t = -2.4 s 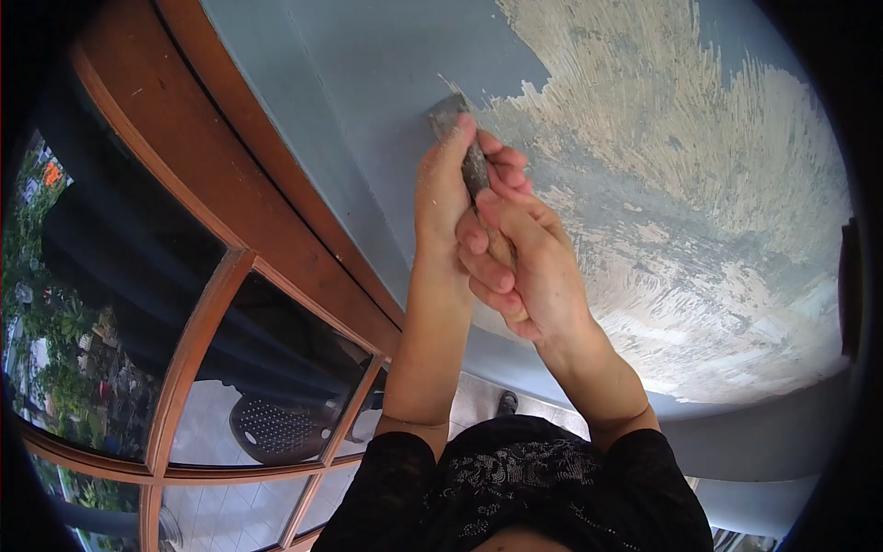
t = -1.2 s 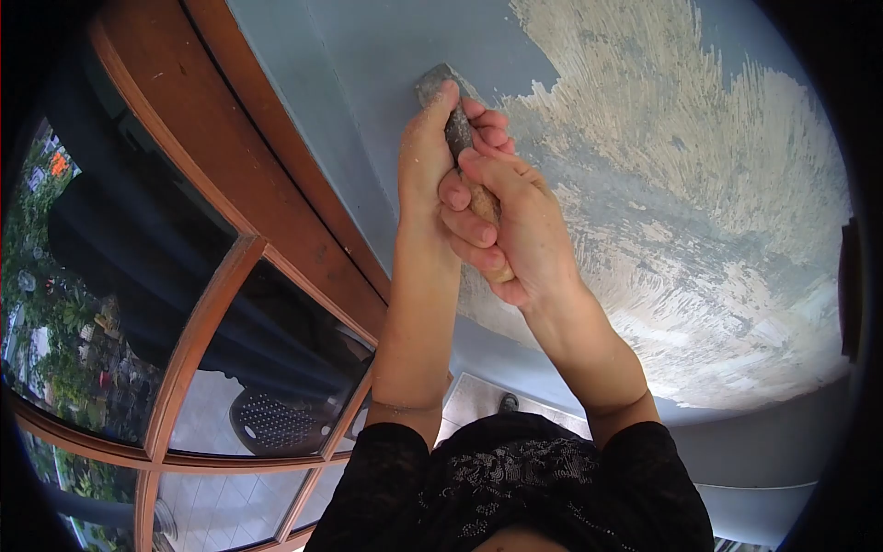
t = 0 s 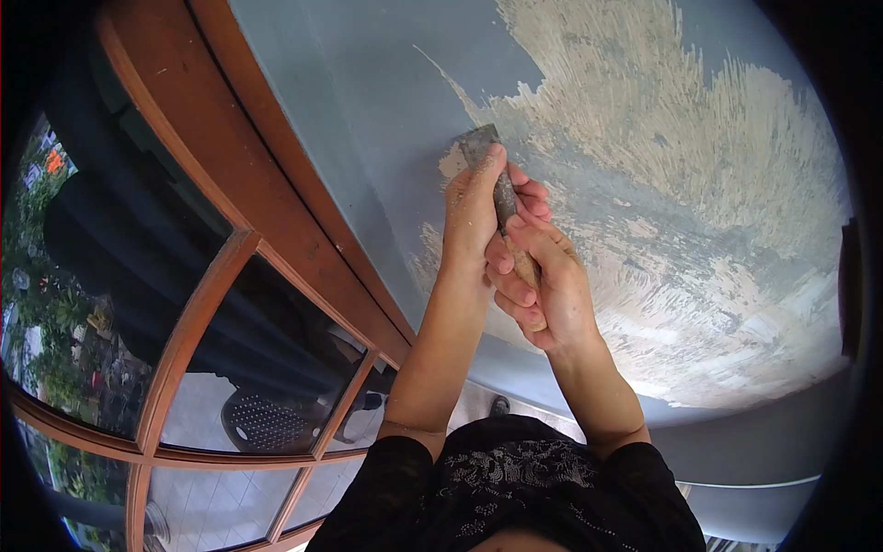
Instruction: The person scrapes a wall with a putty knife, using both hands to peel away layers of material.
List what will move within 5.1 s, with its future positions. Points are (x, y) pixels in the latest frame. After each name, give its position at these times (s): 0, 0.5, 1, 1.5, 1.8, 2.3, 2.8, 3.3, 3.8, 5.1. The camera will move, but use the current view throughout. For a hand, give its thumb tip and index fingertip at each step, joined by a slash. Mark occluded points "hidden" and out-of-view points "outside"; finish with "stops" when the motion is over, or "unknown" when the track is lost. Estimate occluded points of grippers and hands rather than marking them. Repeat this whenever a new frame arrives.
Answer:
metal putty knife with wooden handle: (508, 228) (496, 202) (481, 187) (498, 211) (494, 206) (482, 181) (470, 173) (478, 187) (468, 165) (490, 216)
left hand: (494, 146)/(516, 176) (477, 123)/(503, 153) (457, 110)/(486, 139) (479, 126)/(505, 160) (473, 117)/(500, 152) (461, 105)/(489, 138) (448, 96)/(479, 128) (456, 103)/(485, 137) (440, 84)/(472, 115) (475, 135)/(499, 171)
right hand: (520, 219)/(509, 235) (507, 196)/(501, 227) (494, 188)/(489, 212) (506, 204)/(497, 232) (503, 194)/(496, 230) (493, 179)/(484, 199) (479, 168)/(470, 188) (486, 177)/(478, 204) (478, 159)/(463, 167) (498, 215)/(484, 240)

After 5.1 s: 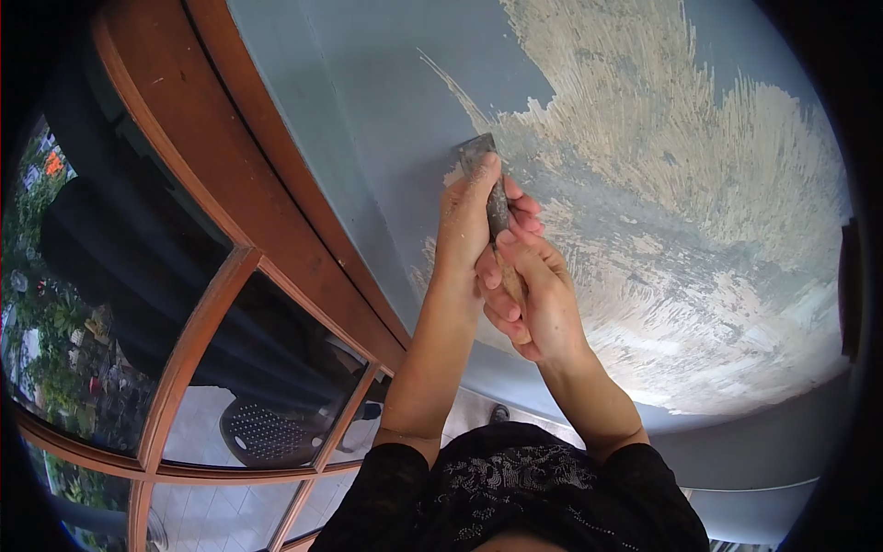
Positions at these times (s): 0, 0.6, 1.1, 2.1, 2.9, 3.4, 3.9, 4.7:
metal putty knife with wooden handle: (498, 236) (498, 226) (498, 218) (481, 197) (465, 180) (478, 195) (455, 162) (463, 169)
left hand: (484, 151)/(507, 188) (481, 140)/(506, 178) (480, 134)/(506, 173) (458, 113)/(489, 148) (439, 99)/(471, 131) (455, 105)/(484, 141) (430, 85)/(466, 117) (435, 93)/(467, 123)
right hand: (508, 235)/(493, 261) (508, 228)/(497, 264) (512, 215)/(499, 255) (497, 193)/(487, 235) (478, 176)/(471, 211) (488, 186)/(479, 206) (469, 160)/(461, 188) (474, 164)/(462, 173)

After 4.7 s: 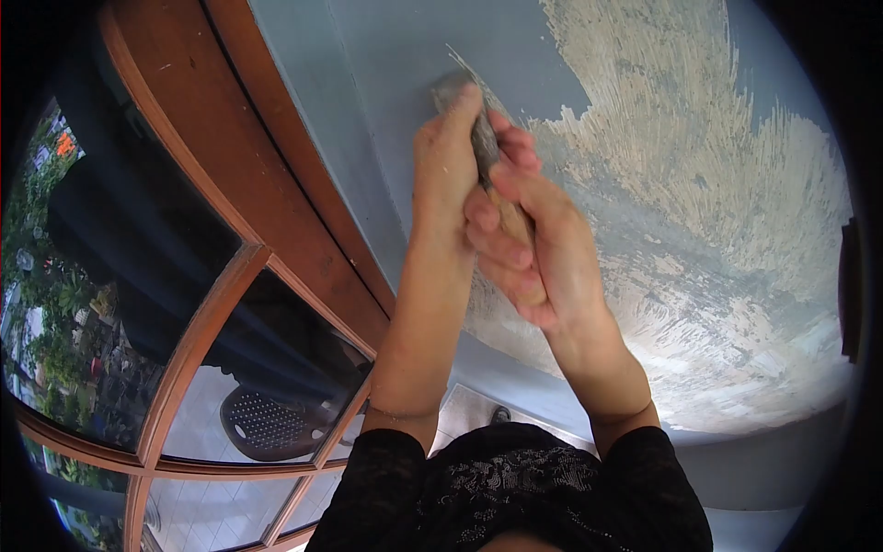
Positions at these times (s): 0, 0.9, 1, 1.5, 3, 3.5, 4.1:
metal putty knife with wooden handle: (491, 178) (497, 193) (498, 191) (483, 173) (491, 185) (546, 254) (542, 249)
left hand: (464, 93)/(496, 128) (468, 96)/(501, 132) (472, 99)/(504, 133) (459, 90)/(494, 123) (467, 93)/(498, 128) (525, 174)/(557, 205) (530, 173)/(549, 209)
right hand: (504, 175)/(490, 183) (508, 182)/(487, 184) (513, 190)/(492, 197) (496, 168)/(484, 188) (510, 173)/(494, 212) (570, 250)/(547, 270) (558, 247)/(534, 263)

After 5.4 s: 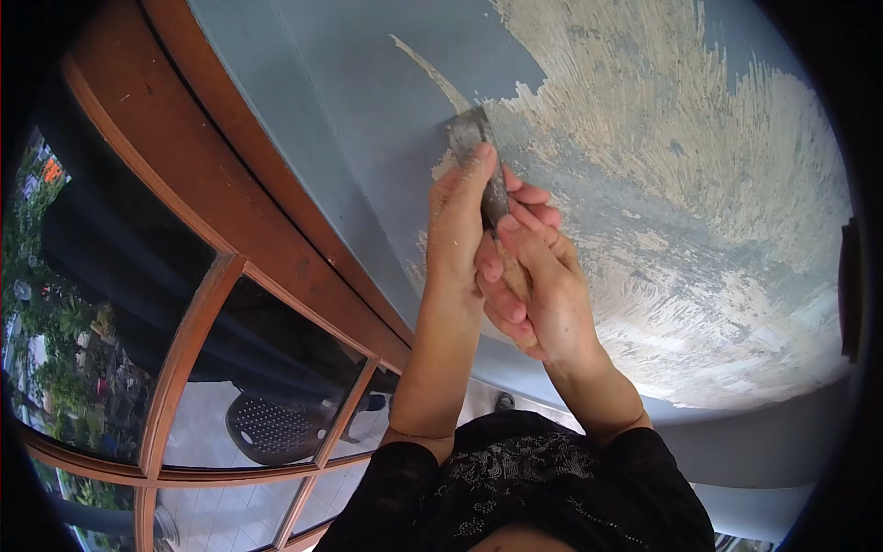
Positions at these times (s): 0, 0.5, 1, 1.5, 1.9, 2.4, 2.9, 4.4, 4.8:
metal putty knife with wooden handle: (497, 224) (493, 220) (480, 205) (494, 224) (492, 227) (482, 215) (482, 219) (473, 201) (479, 210)
left hand: (475, 144)/(506, 182) (474, 143)/(504, 177) (452, 129)/(490, 163) (474, 143)/(503, 180) (470, 146)/(498, 179) (459, 140)/(492, 175) (462, 142)/(493, 178) (452, 126)/(484, 162) (459, 135)/(491, 170)
right hand: (513, 222)/(493, 255) (508, 220)/(490, 242) (497, 198)/(482, 244) (509, 215)/(488, 252) (504, 219)/(487, 263) (497, 211)/(479, 253) (495, 217)/(475, 254) (491, 194)/(473, 242) (496, 204)/(478, 250)

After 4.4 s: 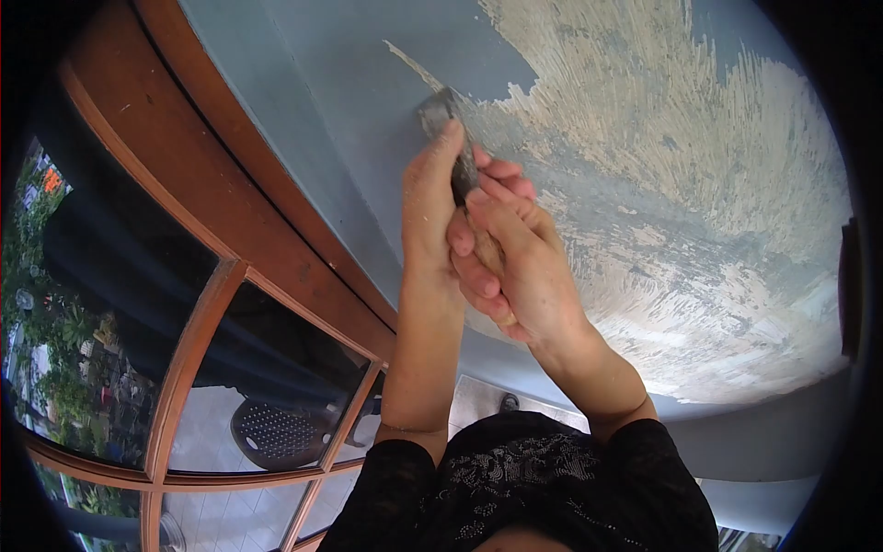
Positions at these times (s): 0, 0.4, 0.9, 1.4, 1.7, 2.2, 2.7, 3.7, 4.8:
metal putty knife with wooden handle: (469, 201) (475, 211) (479, 217) (470, 207) (481, 214) (455, 184) (462, 207) (499, 219) (507, 218)
left hand: (446, 128)/(479, 163) (453, 137)/(486, 170) (455, 138)/(486, 172) (447, 135)/(480, 171) (456, 135)/(489, 174) (431, 119)/(468, 151) (443, 132)/(474, 167) (478, 139)/(504, 176) (483, 137)/(513, 175)
right hand: (486, 194)/(469, 242) (491, 203)/(474, 249) (490, 205)/(473, 248) (484, 205)/(465, 243) (493, 207)/(472, 245) (471, 177)/(457, 224) (474, 201)/(455, 245) (515, 214)/(498, 262) (522, 215)/(505, 262)

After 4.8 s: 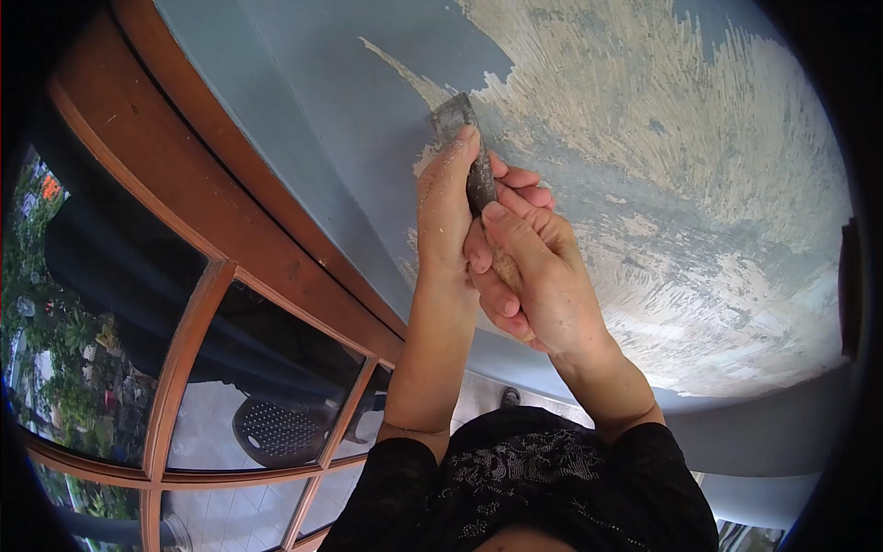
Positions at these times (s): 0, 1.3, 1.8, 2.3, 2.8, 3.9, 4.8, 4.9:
metal putty knife with wooden handle: (484, 210) (478, 198) (460, 180) (487, 212) (474, 199) (503, 214) (484, 208) (481, 206)
left hand: (459, 128)/(492, 166) (446, 121)/(484, 156) (425, 108)/(466, 137) (459, 131)/(496, 168) (444, 122)/(480, 156) (461, 137)/(501, 170) (448, 125)/(486, 163) (443, 125)/(483, 161)
right hand: (499, 206)/(482, 255) (492, 198)/(480, 251) (476, 175)/(464, 228) (504, 207)/(492, 261) (491, 193)/(479, 252) (522, 286)/(504, 212) (499, 275)/(505, 209) (495, 274)/(501, 209)

